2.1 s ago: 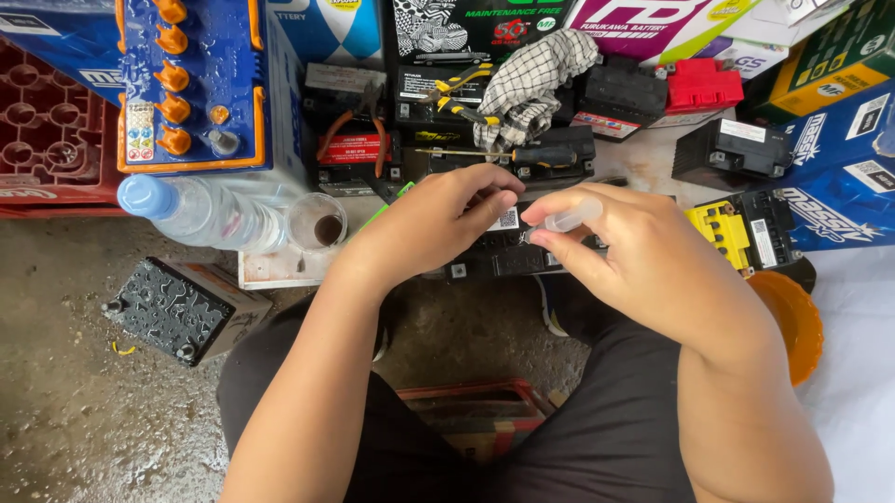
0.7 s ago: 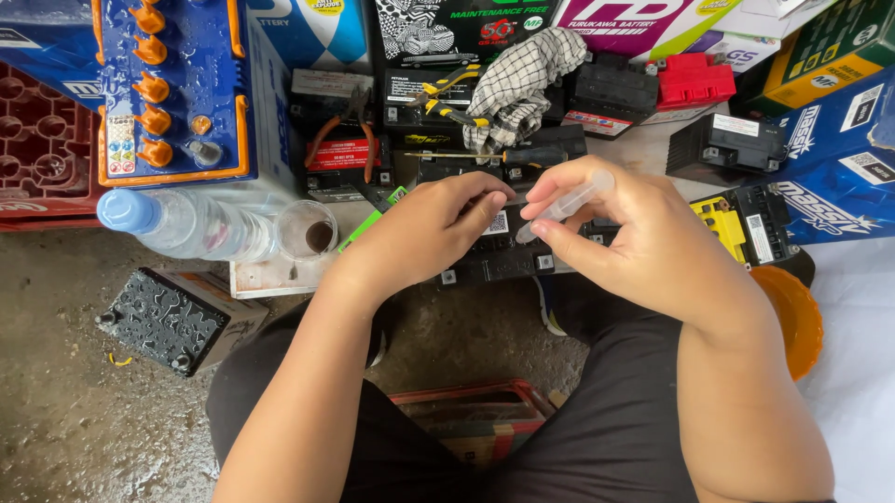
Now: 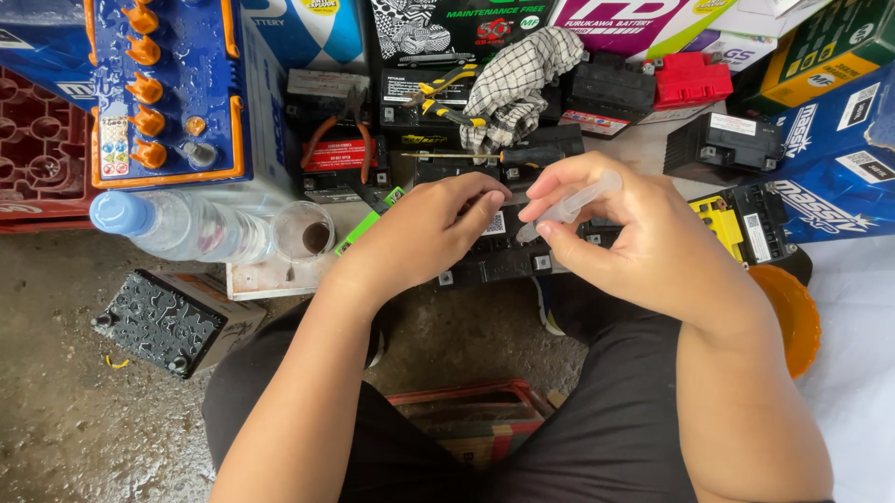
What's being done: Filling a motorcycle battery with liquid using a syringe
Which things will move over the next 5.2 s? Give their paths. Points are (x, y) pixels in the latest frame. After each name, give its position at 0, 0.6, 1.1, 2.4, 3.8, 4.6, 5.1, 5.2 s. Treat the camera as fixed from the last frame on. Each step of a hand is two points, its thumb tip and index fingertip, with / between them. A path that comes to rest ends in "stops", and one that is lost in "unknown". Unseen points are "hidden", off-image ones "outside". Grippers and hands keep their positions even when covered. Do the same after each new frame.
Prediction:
clear plastic syringe: (568, 207) (556, 214) (556, 228) (555, 213) (563, 206) (583, 202) (598, 200) (598, 201)
left hand: (499, 198)/(508, 206) (496, 200)/(507, 208) (491, 218)/(520, 198) (536, 230)/(563, 223) (532, 233)/(560, 213) (544, 237)/(581, 214) (567, 232)/(603, 202) (565, 230)/(603, 203)
right hand: (545, 230)/(538, 193) (534, 239)/(526, 203) (534, 245)/(517, 234) (552, 213)/(532, 189) (561, 199)/(546, 178) (589, 195)/(565, 170) (595, 193)/(585, 184) (595, 194)/(583, 184)

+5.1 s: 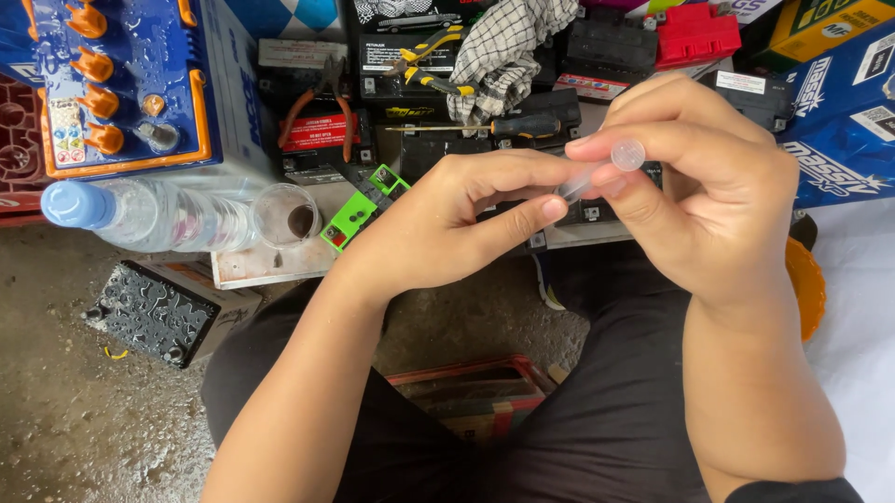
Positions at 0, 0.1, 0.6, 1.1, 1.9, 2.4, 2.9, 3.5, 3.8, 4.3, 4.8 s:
clear plastic syringe: (594, 175) (595, 176) (592, 183) (588, 182) (565, 191) (538, 180) (516, 195) (511, 201) (503, 204) (498, 204) (496, 208)
left hand: (561, 211)/(601, 176) (559, 209)/(600, 177) (555, 214)/(596, 187) (554, 215)/(593, 185) (556, 217)/(586, 192) (512, 216)/(553, 175) (508, 222)/(545, 192) (499, 225)/(538, 202) (496, 223)/(529, 220) stops
right hand: (591, 167)/(580, 157) (591, 168)/(578, 157) (590, 175)/(574, 167) (585, 172)/(632, 86) (583, 152)/(543, 145) (543, 167)/(528, 118) (526, 178)/(508, 149) (523, 184)/(505, 165) (514, 190)/(497, 171) (509, 196)/(493, 172) (506, 211)/(479, 182)

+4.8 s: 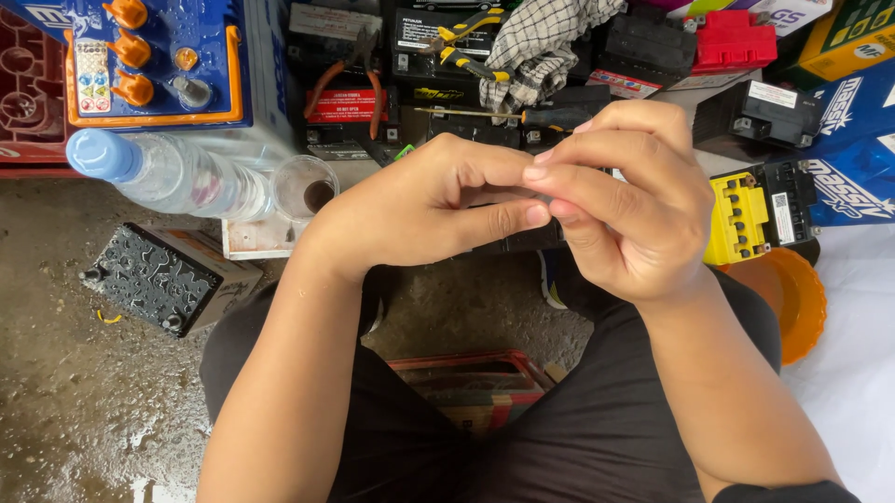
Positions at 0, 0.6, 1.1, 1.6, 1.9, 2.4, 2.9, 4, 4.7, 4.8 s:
left hand: (545, 217)/(580, 209) (550, 219)/(590, 202) (554, 220)/(588, 211) (549, 222)/(590, 220) (556, 229)/(590, 220) (566, 239)/(593, 215) (576, 237)/(591, 214) (553, 235)/(570, 212) (551, 225)/(566, 206) (550, 225)/(565, 202)
right hand: (565, 203)/(533, 171) (562, 196)/(534, 167) (561, 195)/(541, 172) (558, 197)/(545, 172) (560, 199)/(545, 172) (564, 201)/(543, 175) (570, 194)/(546, 178) (573, 199)/(550, 185) (576, 194)/(548, 192) (576, 194)/(547, 192)

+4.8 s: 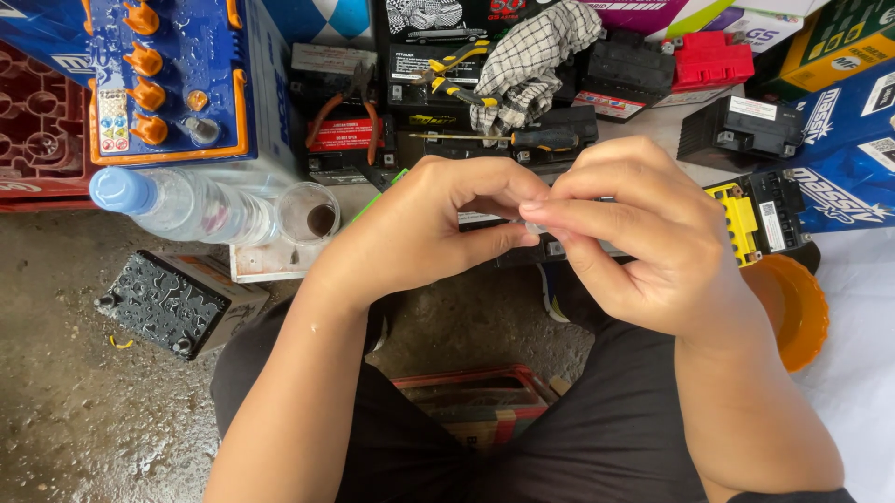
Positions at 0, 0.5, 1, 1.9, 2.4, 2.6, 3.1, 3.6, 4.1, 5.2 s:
clear plastic syringe: (536, 225) (538, 226) (540, 221) (554, 210) (553, 207) (554, 209) (552, 210) (545, 212) stops
left hand: (537, 239)/(549, 218) (535, 240)/(548, 215) (537, 237)/(557, 208) (543, 239)/(558, 199) (540, 240)/(562, 203) (540, 241)/(561, 204) (541, 242)/(556, 212) (538, 243)/(549, 213) (543, 247)/(558, 213) (525, 223)/(554, 212)
right hand: (559, 209)/(531, 209) (558, 211)/(535, 210) (563, 204)/(542, 194) (565, 192)/(549, 176) (563, 198)/(556, 170) (561, 198)/(552, 174) (560, 202)/(548, 178) (544, 204)/(539, 185) (542, 209)/(532, 198) (540, 208)/(524, 192)

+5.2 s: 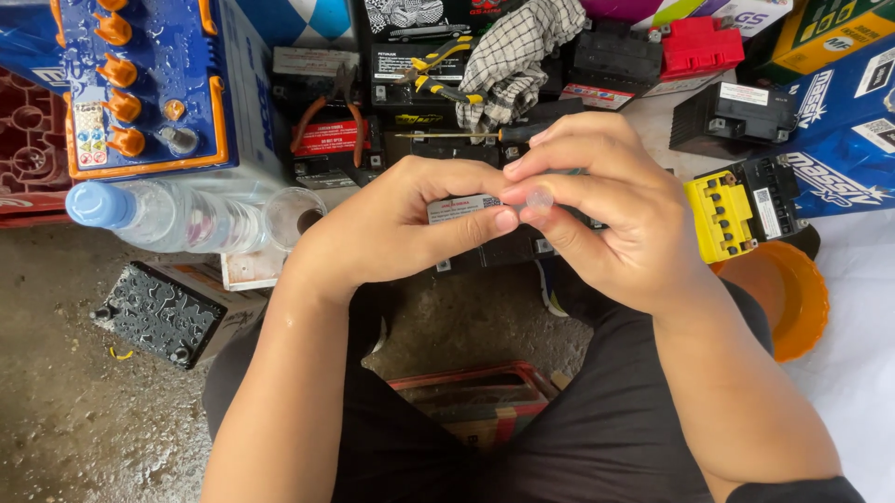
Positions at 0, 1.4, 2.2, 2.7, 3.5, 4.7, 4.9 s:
clear plastic syringe: (529, 207) (554, 188) (564, 219) (593, 367) (311, 390) (240, 248) (246, 249)
left hand: (513, 221)/(542, 209) (521, 219)/(554, 196) (526, 246)/(558, 223) (548, 354)/(629, 318) (276, 479)/(325, 351) (243, 255)/(221, 245) (256, 254)/(223, 246)
right hand: (526, 204)/(510, 190) (558, 179)/(551, 172) (570, 219)/(548, 193) (597, 387)/(593, 365) (494, 359)/(468, 325) (659, 155)/(694, 79) (643, 152)/(688, 74)

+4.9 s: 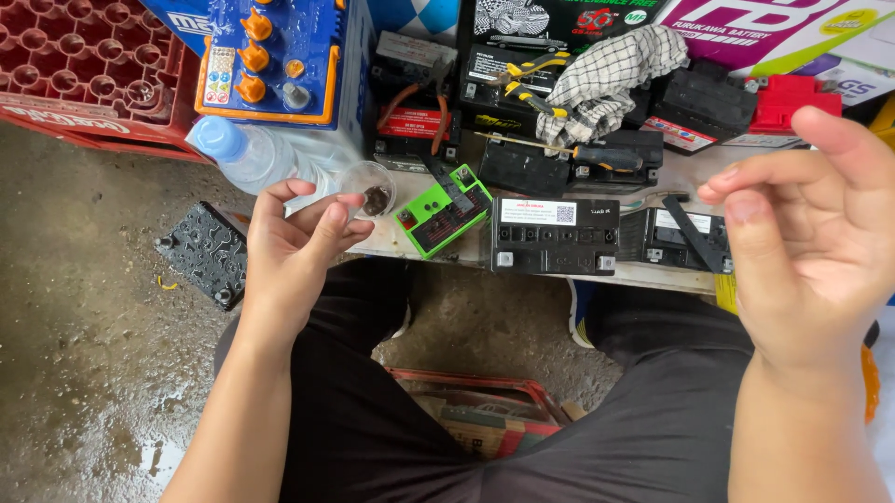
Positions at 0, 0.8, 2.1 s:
clear plastic syringe: (329, 204) (408, 236) (627, 218)
left hand: (337, 210)/(308, 197) (393, 235)/(382, 225) (636, 229)/(660, 137)
right hand: (742, 187)/(811, 118) (650, 215)/(659, 171) (633, 220)/(628, 197)

